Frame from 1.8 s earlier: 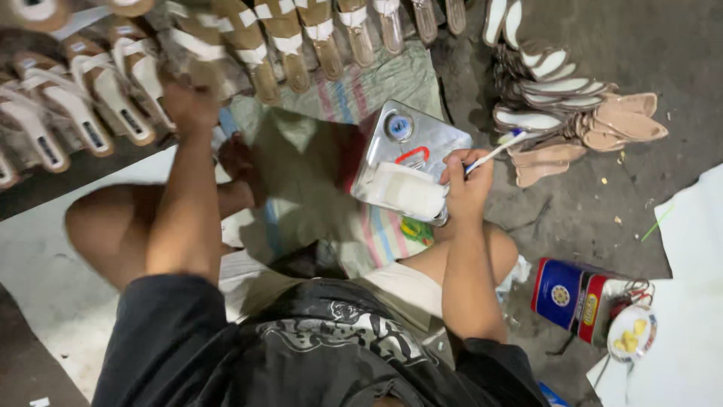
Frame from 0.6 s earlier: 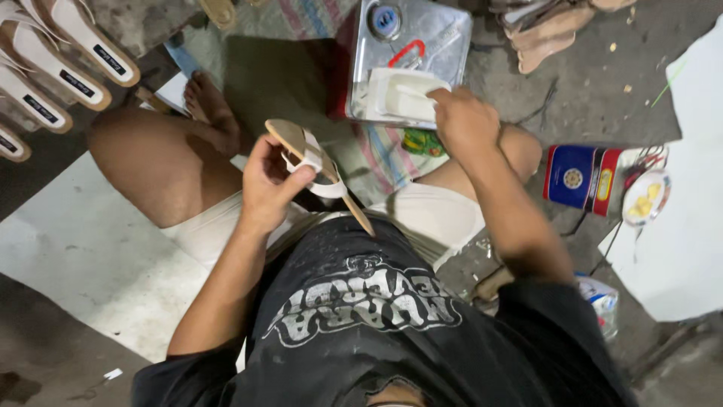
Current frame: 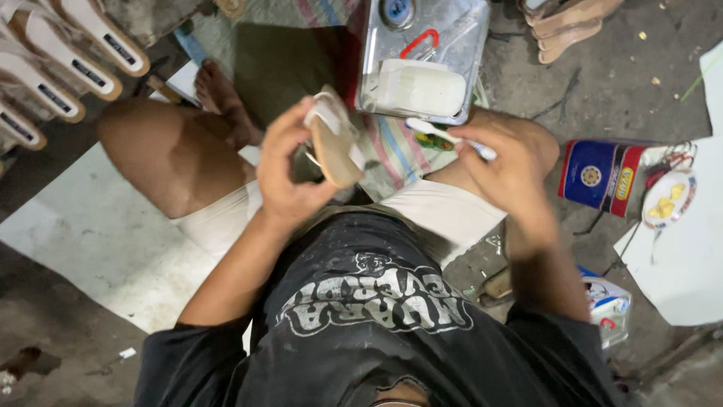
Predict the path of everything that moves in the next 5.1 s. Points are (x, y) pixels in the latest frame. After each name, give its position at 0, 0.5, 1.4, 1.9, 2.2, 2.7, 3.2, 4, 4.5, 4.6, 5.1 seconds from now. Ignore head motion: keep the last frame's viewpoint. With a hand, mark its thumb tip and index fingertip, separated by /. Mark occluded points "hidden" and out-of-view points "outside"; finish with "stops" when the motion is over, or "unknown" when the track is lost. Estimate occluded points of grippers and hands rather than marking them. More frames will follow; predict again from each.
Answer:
white and blue toothbrush: (450, 138) (403, 162) (398, 194) (408, 171) (409, 179) (402, 161) (408, 165) (440, 166) (429, 118) (438, 93) (460, 130)
tan sandal with white straps: (336, 141) (350, 140) (359, 168) (377, 195) (369, 201) (363, 201) (352, 204) (339, 99) (326, 124) (319, 132) (331, 147)
left hand: (355, 170)/(311, 131) (372, 188)/(351, 161) (374, 212)/(345, 152) (373, 237)/(360, 144) (364, 228)/(361, 131) (331, 178)/(352, 104) (320, 170)/(336, 96) (248, 102)/(286, 58) (307, 133)/(331, 109) (302, 134)/(323, 115) (312, 148)/(336, 134)
right hand: (457, 149)/(452, 132) (408, 170)/(410, 154) (407, 193)/(409, 182) (419, 173)/(419, 161) (420, 177)/(425, 167) (411, 161)/(420, 154) (426, 172)/(427, 161) (387, 201)/(382, 174) (438, 132)/(442, 117) (449, 105)/(450, 93) (471, 136)/(473, 125)

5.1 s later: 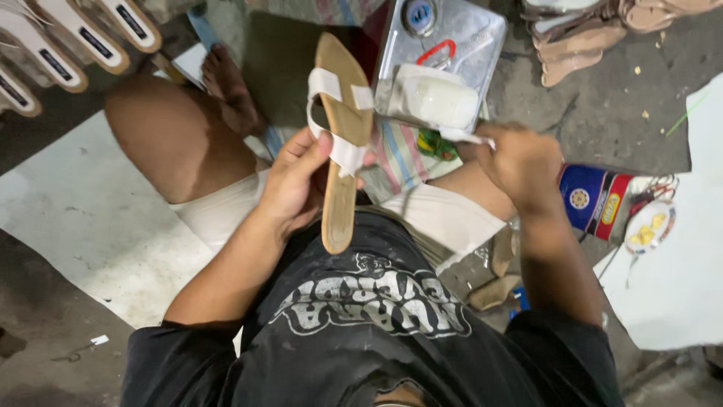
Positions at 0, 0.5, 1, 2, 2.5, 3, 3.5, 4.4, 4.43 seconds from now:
white and blue toothbrush: (469, 137) (422, 149) (415, 169) (410, 196) (412, 182) (429, 247) (486, 156) (470, 107) (485, 106)
tan sandal with white straps: (342, 139) (379, 171) (380, 163) (349, 131) (351, 136) (346, 131) (392, 130) (344, 137) (343, 137)
left hand: (324, 138)/(348, 127) (366, 182)/(387, 173) (361, 176)/(385, 171) (337, 160)/(364, 137) (343, 160)/(367, 140) (327, 139)/(359, 126) (381, 171)/(379, 133) (365, 156)/(333, 118) (365, 156)/(333, 120)
right hand: (479, 143)/(482, 133) (429, 157)/(433, 145) (424, 174)/(428, 162) (421, 200)/(424, 188) (425, 186)/(431, 178) (415, 239)/(431, 221) (448, 156)/(458, 150) (474, 120)/(474, 112) (478, 129)/(478, 123)

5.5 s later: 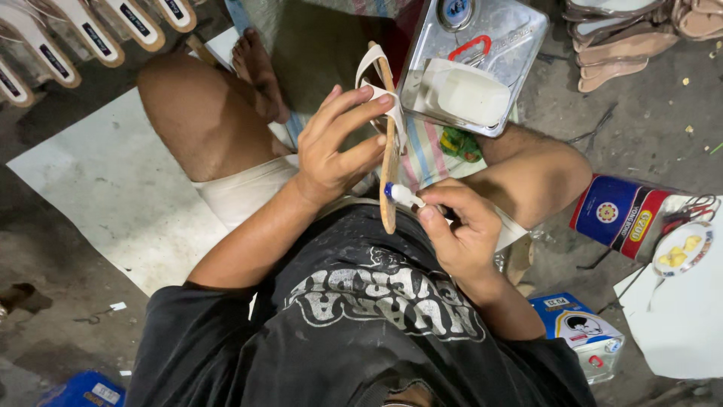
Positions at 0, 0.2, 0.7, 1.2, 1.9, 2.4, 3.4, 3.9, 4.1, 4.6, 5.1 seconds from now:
white and blue toothbrush: (419, 202) (420, 205) (419, 177) (424, 198) (476, 135) (476, 121) (439, 178) (492, 128) (488, 99) (478, 153) (436, 159)
tan sandal with white straps: (387, 138) (387, 134) (389, 148) (392, 140) (419, 143) (420, 160) (406, 159) (387, 136) (373, 138) (372, 127) (397, 129)
left hand: (394, 149)/(381, 135) (396, 148)/(382, 128) (397, 158)/(379, 140) (398, 159)/(386, 125) (406, 192)/(415, 119) (393, 196)/(421, 136) (383, 179)/(413, 123) (357, 127)/(385, 119) (343, 118)/(375, 126) (347, 121)/(369, 128) (379, 151)/(396, 154)
right hand: (425, 207)/(427, 197) (426, 210)/(431, 199) (427, 189)/(428, 176) (427, 203)/(434, 192) (479, 147)/(489, 135) (480, 133)/(490, 121) (450, 176)/(459, 168) (499, 141)/(503, 129) (482, 99)/(487, 94) (482, 156)/(486, 150) (444, 165)/(450, 157)

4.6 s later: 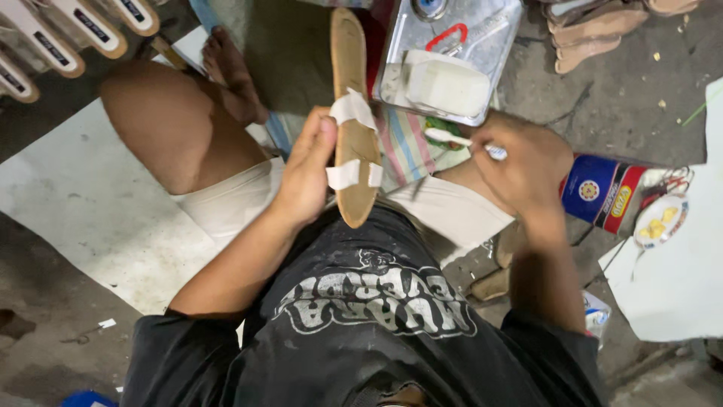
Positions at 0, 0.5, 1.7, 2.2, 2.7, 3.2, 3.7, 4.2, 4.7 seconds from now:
white and blue toothbrush: (463, 141) (422, 152) (408, 195) (471, 64) (587, 68) (582, 42) (666, 14) outside (655, 14)
tan sandal with white straps: (354, 122) (377, 127) (363, 128) (341, 159) (419, 110) (375, 44) hidden hidden hidden
left hand: (326, 117)/(351, 123) (362, 149)/(380, 151) (354, 132)/(377, 137) (395, 186)/(375, 117) (409, 224)/(418, 187) (359, 105)/(321, 15) unknown
right hand: (468, 145)/(472, 137) (430, 158)/(435, 150) (419, 191)/(424, 184) (446, 124)/(419, 89) (475, 104)/(502, 75) (522, 63)/(541, 50) outside/(632, 3) outside outside/(637, 5)

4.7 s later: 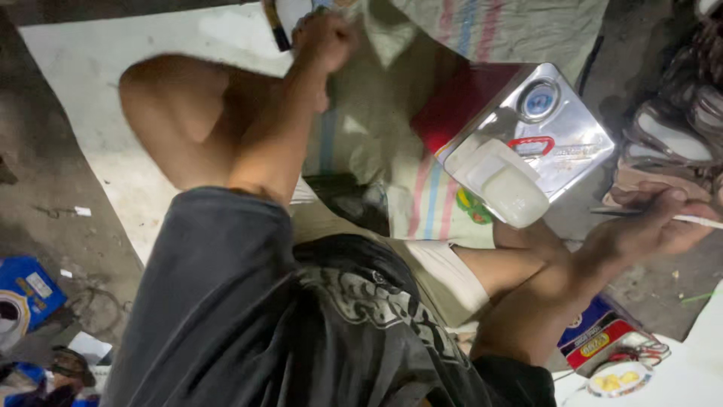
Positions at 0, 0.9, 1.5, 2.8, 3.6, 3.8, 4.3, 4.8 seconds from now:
white and blue toothbrush: (689, 219) (466, 200) (463, 235) (457, 244) (453, 276) (465, 261) (477, 267) (479, 281)
tan sandal with white straps: hidden (438, 112) (436, 186) (460, 230) (461, 255) (465, 270) (465, 291) (465, 303)
left hand: (351, 46)/(344, 37) (377, 158)/(380, 166) (439, 173)/(454, 137) (437, 258)/(445, 236) (441, 278)/(447, 232) (440, 297)/(455, 241) (425, 314)/(467, 242) (435, 315)/(481, 230)
right hand: (679, 197)/(677, 204) (454, 185)/(468, 178) (416, 250)/(447, 239) (461, 258)/(466, 246) (462, 277)/(471, 273) (470, 268)/(480, 264) (486, 272)/(496, 267) (494, 281)/(505, 278)

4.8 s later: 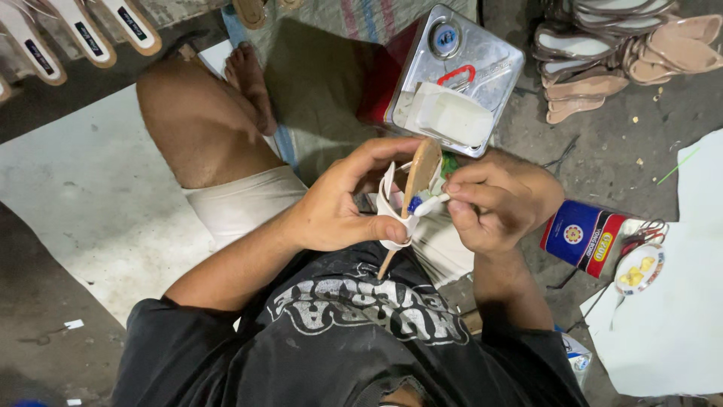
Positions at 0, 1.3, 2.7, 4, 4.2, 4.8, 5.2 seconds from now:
white and blue toothbrush: (438, 200) (439, 179) (473, 118) (431, 190) (429, 201) (429, 209) (433, 199)
tan sandal with white straps: (250, 11) (250, 11) (380, 204) (396, 188) (390, 175) (385, 158) (387, 159)
tan sandal with white straps: (409, 203) (398, 188) (390, 200) (398, 184) (392, 171) (386, 154) (389, 155)
left hand: (400, 238)/(413, 147) (382, 151)/(403, 95) (379, 193)/(400, 176) (381, 182)/(400, 181) (377, 169)/(398, 174) (375, 168)/(388, 167) (378, 166)/(392, 164)
right hand: (452, 195)/(458, 186) (460, 187)/(463, 180) (476, 121)/(479, 117) (439, 192)/(447, 184) (438, 200)/(446, 194) (439, 210)/(444, 202) (443, 201)/(450, 194)

